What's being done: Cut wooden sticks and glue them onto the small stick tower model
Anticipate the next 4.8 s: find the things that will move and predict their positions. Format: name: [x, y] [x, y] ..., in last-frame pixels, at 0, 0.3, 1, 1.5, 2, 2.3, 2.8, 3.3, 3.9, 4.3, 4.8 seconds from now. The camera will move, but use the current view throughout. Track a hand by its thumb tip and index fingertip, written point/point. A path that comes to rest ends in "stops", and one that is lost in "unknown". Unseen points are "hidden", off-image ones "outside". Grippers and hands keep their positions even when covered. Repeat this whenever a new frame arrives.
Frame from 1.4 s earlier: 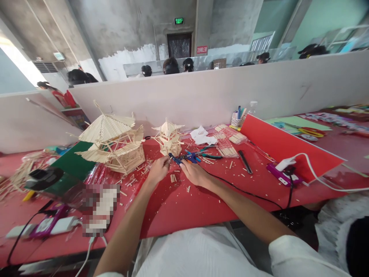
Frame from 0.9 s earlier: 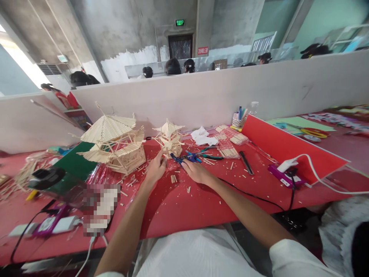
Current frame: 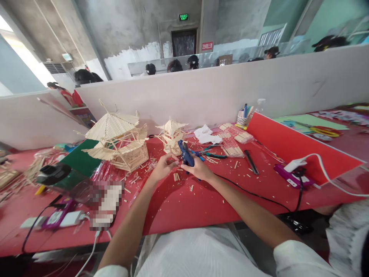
thin wooden stick: [176, 163] [177, 163] [183, 169] [182, 168] [184, 165] [184, 166] [184, 170] [185, 169] [184, 170] [184, 169] [185, 167]

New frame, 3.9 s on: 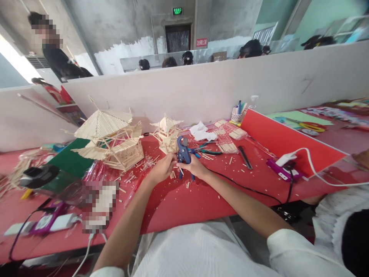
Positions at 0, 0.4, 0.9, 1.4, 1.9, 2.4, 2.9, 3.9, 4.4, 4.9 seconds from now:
blue stick cutter: [184, 154] [185, 153] [186, 152] [192, 147] [189, 149] [185, 151] [185, 151] [186, 151] [184, 154] [186, 151]
thin wooden stick: [180, 168] [180, 166] [180, 164] [183, 157] [181, 160] [177, 159] stops
left hand: [175, 162]/[175, 163] [172, 162]/[174, 162] [170, 164]/[175, 162] [168, 157]/[170, 157] [171, 158]/[174, 153] [171, 158]/[172, 159] [177, 176]/[175, 168] [173, 158]/[170, 158] [175, 158]/[174, 158] [177, 158]/[174, 158]
right hand: [176, 165]/[178, 162] [176, 163]/[179, 162] [177, 161]/[179, 159] [182, 154]/[185, 152] [179, 159]/[181, 155] [179, 159]/[180, 156] [180, 159]/[182, 157] [180, 158]/[181, 156] [178, 162]/[180, 161] [177, 161]/[179, 157]

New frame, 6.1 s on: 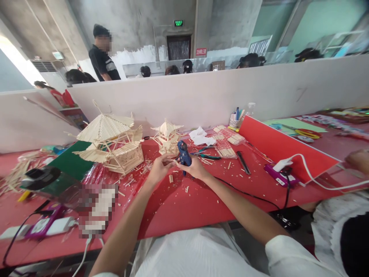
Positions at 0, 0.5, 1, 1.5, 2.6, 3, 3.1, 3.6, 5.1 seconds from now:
blue stick cutter: [184, 156] [180, 164] [191, 149] [193, 152] [194, 150] [194, 150] [194, 150] [188, 153] [188, 155]
left hand: [177, 163]/[176, 157] [178, 170]/[177, 170] [174, 157]/[172, 157] [180, 161]/[179, 160] [177, 165]/[181, 164] [179, 164]/[180, 163] [179, 163]/[180, 160] [182, 167]/[179, 161] [175, 164]/[171, 164]
right hand: [178, 165]/[179, 161] [177, 169]/[177, 167] [181, 159]/[184, 154] [181, 157]/[184, 154] [181, 157]/[185, 158] [181, 157]/[184, 157] [181, 157]/[185, 157] [179, 161]/[180, 160] [185, 159]/[186, 157]

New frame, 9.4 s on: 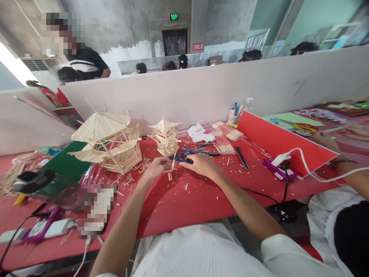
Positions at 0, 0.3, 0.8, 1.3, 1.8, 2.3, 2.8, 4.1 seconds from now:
right hand: [180, 163]/[188, 164] [180, 163]/[188, 164] [181, 163]/[188, 164] [180, 163]/[189, 164] [180, 164]/[188, 165] [179, 164]/[186, 166] [177, 165]/[184, 168] [190, 152]/[191, 150]

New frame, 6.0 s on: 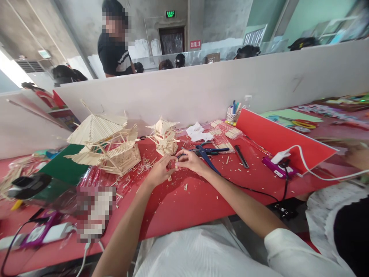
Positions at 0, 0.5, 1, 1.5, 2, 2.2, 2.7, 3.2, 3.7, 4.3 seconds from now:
blue stick cutter: [204, 155] [204, 155] [204, 155] [204, 155] [204, 155] [204, 155] [204, 155] [205, 154] [206, 153] [179, 162]
left hand: [176, 169]/[178, 162] [175, 163]/[172, 154] [180, 168]/[173, 158] [180, 170]/[174, 161] [180, 167]/[175, 159] [181, 167]/[175, 159] [180, 168]/[174, 162] [177, 166]/[172, 165] [175, 165]/[170, 164] [174, 166]/[167, 159]
right hand: [176, 165]/[177, 158] [176, 161]/[178, 155] [175, 164]/[176, 159] [175, 163]/[177, 159] [175, 162]/[177, 158] [175, 162]/[177, 158] [174, 164]/[177, 159] [187, 155]/[187, 148] [207, 160]/[209, 151] [188, 164]/[184, 161]

